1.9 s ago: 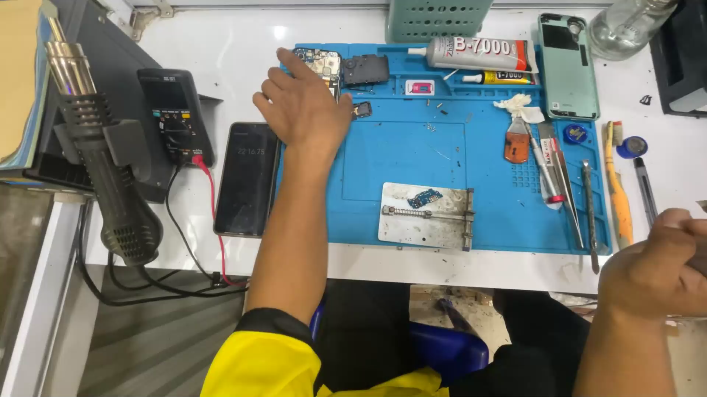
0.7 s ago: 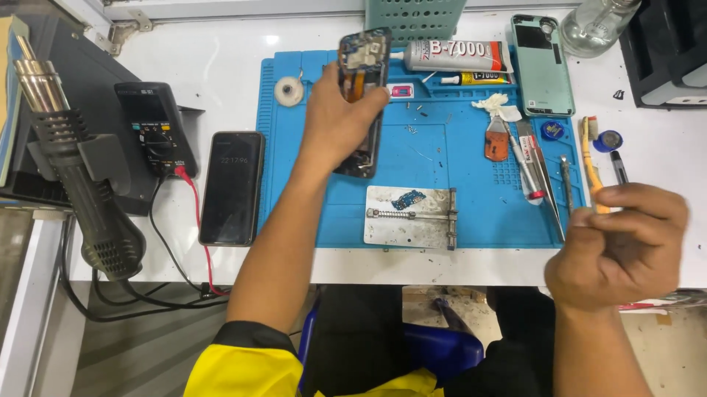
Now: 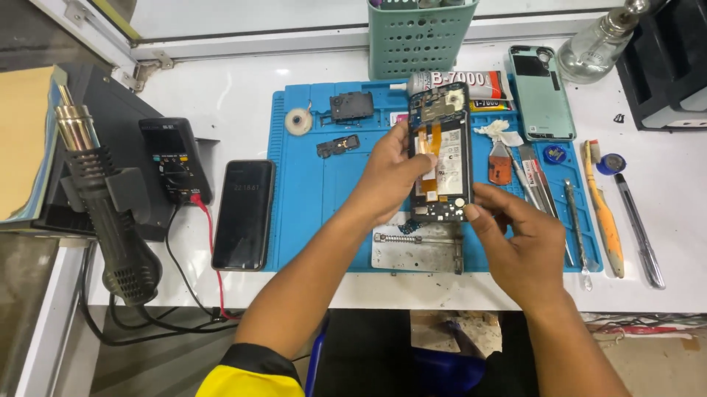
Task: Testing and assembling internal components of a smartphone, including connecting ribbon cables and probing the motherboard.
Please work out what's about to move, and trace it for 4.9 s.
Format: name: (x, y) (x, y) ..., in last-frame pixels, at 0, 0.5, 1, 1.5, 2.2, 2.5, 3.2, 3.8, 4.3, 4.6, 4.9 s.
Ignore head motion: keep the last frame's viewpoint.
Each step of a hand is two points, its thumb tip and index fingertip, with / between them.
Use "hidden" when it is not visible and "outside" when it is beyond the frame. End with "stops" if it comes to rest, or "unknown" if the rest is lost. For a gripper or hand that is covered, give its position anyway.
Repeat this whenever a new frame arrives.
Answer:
opened smartphone body: (440, 153) (428, 141) (387, 118) (393, 122) (393, 123) (395, 125) (398, 128) (411, 135) stops
small blue circuit board: (409, 227) (409, 227) (409, 227) (413, 225) (423, 222) (431, 221) (440, 211) (442, 197) (435, 197) (436, 197) (451, 193)
left hand: (439, 162)/(434, 125) (445, 141)/(454, 127) (390, 121)/(417, 96) (400, 121)/(419, 97) (401, 122)/(418, 98) (403, 123)/(419, 101) (406, 128)/(418, 105) (419, 136)/(432, 113) (423, 136)/(438, 116) (421, 137)/(436, 116) (417, 134)/(431, 114)
right hand: (475, 210)/(480, 189) (467, 199)/(472, 177) (426, 228)/(419, 211) (427, 229)/(419, 215) (440, 225)/(430, 213) (451, 224)/(442, 212) (454, 215)/(450, 198) (458, 201)/(457, 185) (455, 201)/(451, 186) (454, 203)/(452, 186) (468, 202)/(471, 191)

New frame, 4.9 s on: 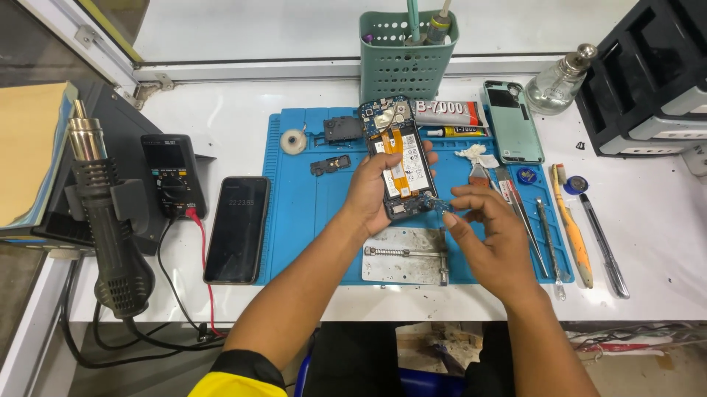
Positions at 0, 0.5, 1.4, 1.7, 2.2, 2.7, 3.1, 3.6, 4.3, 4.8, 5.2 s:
opened smartphone body: (399, 159) (404, 166) (416, 171) (417, 172) (415, 172) (411, 169) (405, 164) (396, 159) stops
small blue circuit board: (436, 205) (432, 209) (430, 220) (430, 220) (431, 225) (438, 224) (437, 216) (433, 213) stops
left hand: (404, 155)/(417, 138) (410, 163)/(422, 147) (424, 169)/(437, 156) (425, 170)/(438, 158) (423, 170)/(436, 157) (417, 166)/(429, 150) (412, 163)/(423, 146) (401, 159)/(410, 137) stops
right hand: (451, 217)/(453, 206) (446, 211)/(441, 213) (439, 220)/(440, 214) (440, 221)/(440, 218) (438, 231)/(429, 217) (441, 220)/(448, 208) (443, 210)/(452, 200) (441, 207)/(449, 202) (440, 208)/(449, 204) (420, 230)/(450, 202) (420, 230)/(448, 202)

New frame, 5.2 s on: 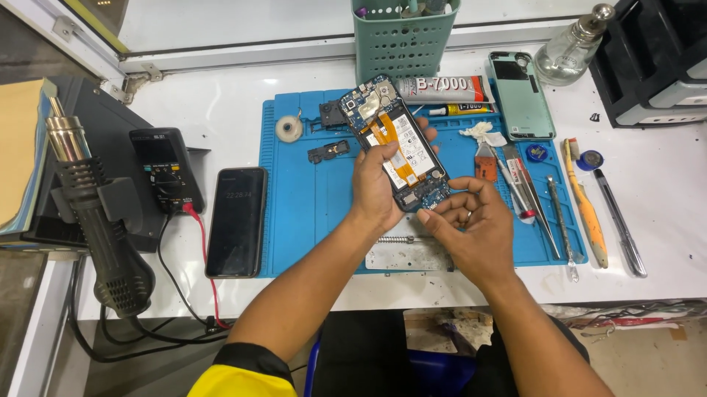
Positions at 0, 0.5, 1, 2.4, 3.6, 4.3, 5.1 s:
opened smartphone body: (394, 143) (391, 138) (397, 142) (407, 150) stops
left hand: (401, 146)/(408, 118) (398, 142)/(404, 113) (404, 146)/(411, 118) (412, 152)/(427, 130) (412, 151)/(429, 127) (416, 151)/(430, 128) (418, 151)/(433, 129)
right hand: (423, 215)/(452, 184) (423, 215)/(451, 186) (424, 211)/(450, 183) (445, 195)/(465, 172) (444, 198)/(458, 179) stops

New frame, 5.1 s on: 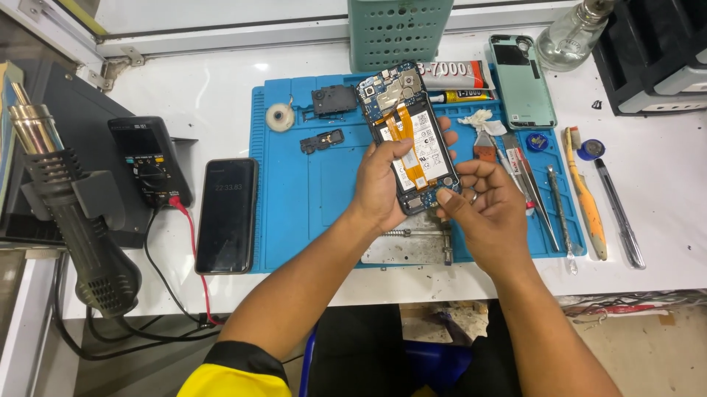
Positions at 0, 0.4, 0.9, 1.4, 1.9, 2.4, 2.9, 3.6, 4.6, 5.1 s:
opened smartphone body: (409, 139) (408, 138) (414, 141) (424, 128) (426, 121) (391, 97) (356, 86) (359, 86) (351, 85) (354, 89)
small blue circuit board: (432, 198) (431, 197) (434, 199) (442, 192) (448, 190) (422, 167) (397, 143) stops
metal circuit board holder: (405, 237) (405, 237) (405, 237) (405, 237) (405, 237) (405, 237) (405, 237) (410, 237) (459, 235) (622, 176)
left hand: (415, 142)/(431, 117) (416, 139)/(431, 116) (418, 142)/(436, 119) (439, 192)/(461, 133) (437, 192)/(461, 136) (413, 170)/(428, 104) (388, 145)/(391, 82) (390, 146)/(389, 79) (382, 140)/(373, 73) (385, 141)/(379, 75)
right hand: (442, 192)/(456, 169) (443, 192)/(454, 173) (442, 192)/(443, 174) (456, 188)/(451, 167) (478, 188)/(453, 169) (469, 206)/(465, 176) (454, 259)/(439, 201) (447, 276)/(441, 209) (483, 279)/(514, 225) (636, 221)/outside

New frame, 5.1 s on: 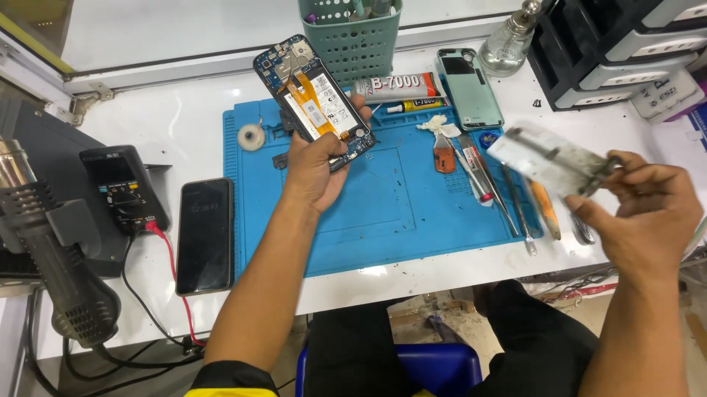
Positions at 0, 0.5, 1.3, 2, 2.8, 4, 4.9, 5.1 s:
opened smartphone body: (314, 105) (327, 108) (353, 117) (387, 134) (391, 139) stops
small blue circuit board: (357, 148) (367, 155) (387, 169) (409, 196) (408, 200) (411, 197) (416, 195) (417, 194)
metal circuit board holder: (552, 161) (624, 157) (601, 152) stops
left hand: (346, 149)/(336, 91) (357, 154)/(344, 98) (377, 169)/(379, 110) (405, 201)/(420, 137) (400, 189)/(419, 145) (408, 182)/(421, 145) (412, 200)/(427, 145) (413, 199)/(426, 146)
right hand: (575, 201)/(629, 179) (620, 170)/(680, 191) (600, 155)/(627, 161) (419, 198)/(419, 186) stops

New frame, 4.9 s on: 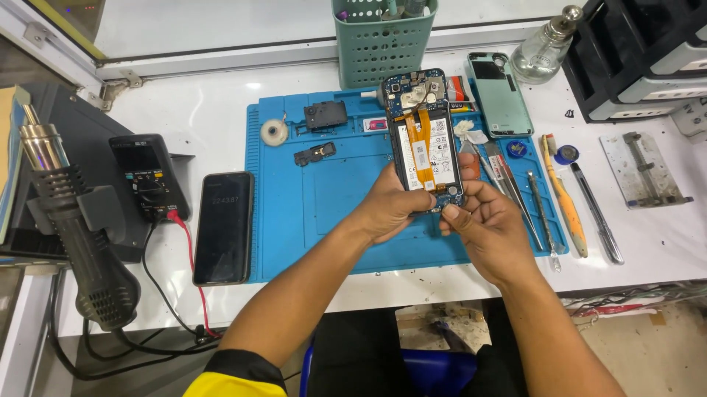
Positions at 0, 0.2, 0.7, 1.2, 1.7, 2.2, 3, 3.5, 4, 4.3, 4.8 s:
right hand: (445, 206)/(446, 189) (446, 207)/(446, 189) (445, 205)/(445, 188) (443, 203)/(443, 188) (447, 208)/(444, 194) (451, 205)/(445, 200) (452, 202)/(445, 201) (440, 183)/(441, 199) (440, 195)/(438, 195) stops

